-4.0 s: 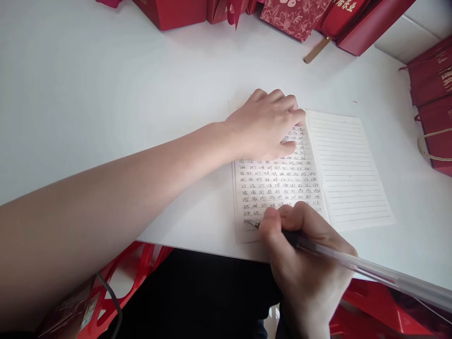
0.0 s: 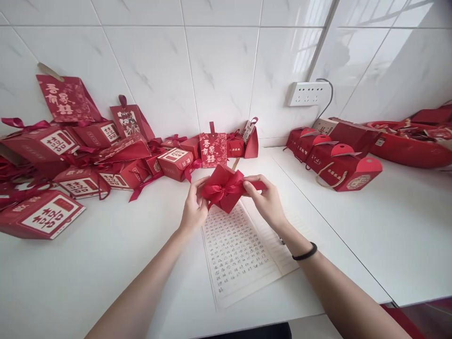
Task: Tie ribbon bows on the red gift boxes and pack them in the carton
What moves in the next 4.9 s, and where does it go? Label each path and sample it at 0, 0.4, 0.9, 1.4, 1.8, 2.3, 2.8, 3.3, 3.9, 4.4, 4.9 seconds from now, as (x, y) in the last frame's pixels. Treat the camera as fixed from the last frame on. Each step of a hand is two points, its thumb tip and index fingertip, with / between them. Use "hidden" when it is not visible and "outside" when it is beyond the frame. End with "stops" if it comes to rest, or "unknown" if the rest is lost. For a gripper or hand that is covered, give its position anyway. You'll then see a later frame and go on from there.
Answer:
red gift box with ribbon bow: (224, 188) (220, 199) (220, 198) (219, 195) (211, 191) (220, 222) (226, 243) (227, 260) (225, 268) (224, 267) (222, 272)
left hand: (210, 198)/(209, 179) (196, 187)/(203, 174) (202, 187)/(197, 187) (178, 181)/(174, 189) (118, 178)/(116, 183) (7, 172)/(17, 192) (193, 252)/(193, 246) (196, 305)/(172, 329) (186, 316)/(176, 330) (184, 312)/(175, 323) (185, 307)/(170, 323)
right hand: (243, 181)/(243, 183) (233, 194)/(236, 201) (226, 206)/(226, 208) (236, 202)/(247, 208) (268, 168)/(269, 179) (318, 154)/(308, 171) (250, 252)/(268, 258) (244, 310)/(259, 293) (242, 304)/(240, 304) (251, 319)/(272, 308) (256, 303)/(274, 309)

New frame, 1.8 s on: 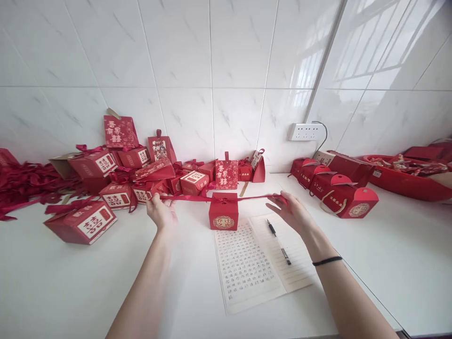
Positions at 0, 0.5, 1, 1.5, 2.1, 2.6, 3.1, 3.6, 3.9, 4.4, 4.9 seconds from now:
red gift box with ribbon bow: (224, 211) (237, 258) (243, 291) (245, 328) (244, 335) (244, 323) (247, 321) outside outside outside outside
left hand: (159, 194)/(155, 197) (137, 187)/(130, 198) (221, 257)/(218, 254) (228, 296)/(208, 316) (219, 306)/(207, 324) (217, 305)/(204, 321) (217, 301)/(200, 320) (222, 294)/(211, 308) (216, 312)/(215, 319) (209, 318)/(217, 306) (233, 279)/(240, 285)
right hand: (278, 193)/(279, 202) (313, 185)/(308, 197) (267, 261)/(282, 270) (265, 302)/(275, 297) (263, 298)/(259, 309) (271, 313)/(287, 315) (274, 300)/(289, 314) (248, 296)/(246, 298) (235, 283)/(234, 284) (233, 280)/(219, 282) (236, 286)/(229, 263)

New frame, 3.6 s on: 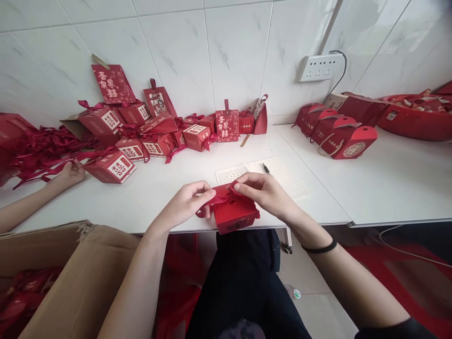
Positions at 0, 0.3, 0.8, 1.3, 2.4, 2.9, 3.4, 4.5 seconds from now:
left hand: (217, 192)/(211, 201) (213, 199)/(214, 206) (209, 203)/(215, 200) (224, 181)/(230, 188) (225, 195)/(228, 195) (223, 188)/(229, 200) (218, 186)/(221, 203) (221, 187)/(227, 201)
right hand: (233, 185)/(234, 193) (226, 186)/(226, 190) (227, 188)/(216, 190) (229, 193)/(224, 179) (226, 189)/(225, 189) (231, 185)/(228, 187) (232, 193)/(230, 196) (231, 198)/(228, 200)

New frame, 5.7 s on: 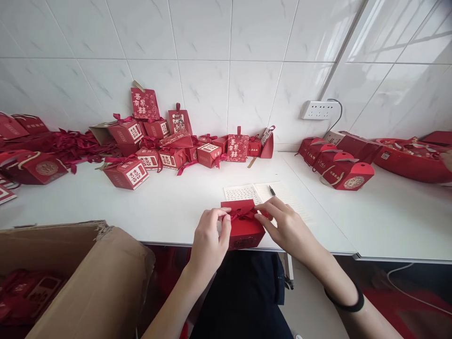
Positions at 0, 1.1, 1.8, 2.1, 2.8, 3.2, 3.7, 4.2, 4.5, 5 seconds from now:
red gift box with ribbon bow: (242, 223) (240, 222) (242, 223) (243, 227) (240, 234) stops
left hand: (226, 217)/(228, 220) (224, 211)/(223, 220) (225, 210)/(217, 226) (224, 212)/(217, 228) (218, 225)/(211, 242) stops
right hand: (260, 211)/(257, 216) (247, 204)/(254, 219) (255, 211)/(262, 221) (259, 215)/(269, 226) (257, 225)/(270, 238) (258, 227)/(271, 240) (258, 228)/(272, 241) stops

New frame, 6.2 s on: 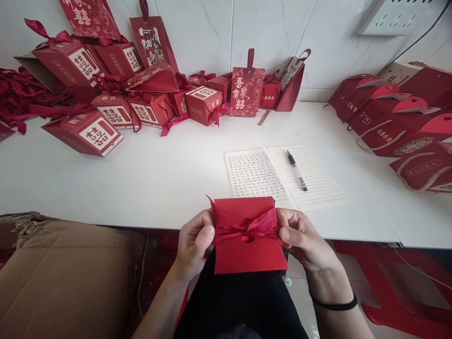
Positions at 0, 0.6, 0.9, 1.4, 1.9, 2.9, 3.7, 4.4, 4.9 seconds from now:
red gift box with ribbon bow: (248, 234) (239, 223) (234, 220) (220, 212) (222, 205) (216, 215) (216, 218) (214, 216) (218, 216)
left hand: (214, 223)/(203, 242) (204, 194)/(205, 212) (197, 244)/(196, 200) (209, 200)/(207, 182) (216, 185)/(222, 167) (219, 199)/(216, 202) (220, 201)/(231, 199) (192, 186)/(184, 207) (192, 192)/(179, 217)
right hand: (278, 231)/(293, 239) (269, 230)/(279, 253) (255, 238)/(260, 259) (279, 237)/(273, 243) (204, 252)/(207, 264) (222, 270)/(220, 295) (239, 251)/(252, 266) (233, 177)/(252, 199) (243, 185)/(252, 207)

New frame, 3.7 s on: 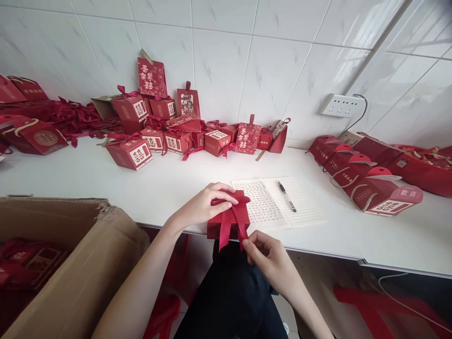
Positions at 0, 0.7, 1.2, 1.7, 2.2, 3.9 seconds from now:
red gift box with ribbon bow: (228, 216) (227, 214) (229, 216) (230, 214) (241, 221) outside
left hand: (232, 204)/(238, 205) (215, 192)/(207, 207) (213, 197)/(202, 213) (215, 197)/(210, 209) (237, 254)/(248, 266) unknown
right hand: (244, 236)/(251, 255) (242, 188)/(253, 206) (247, 195)/(252, 213) (241, 229)/(246, 186) (237, 244)/(283, 196) unknown

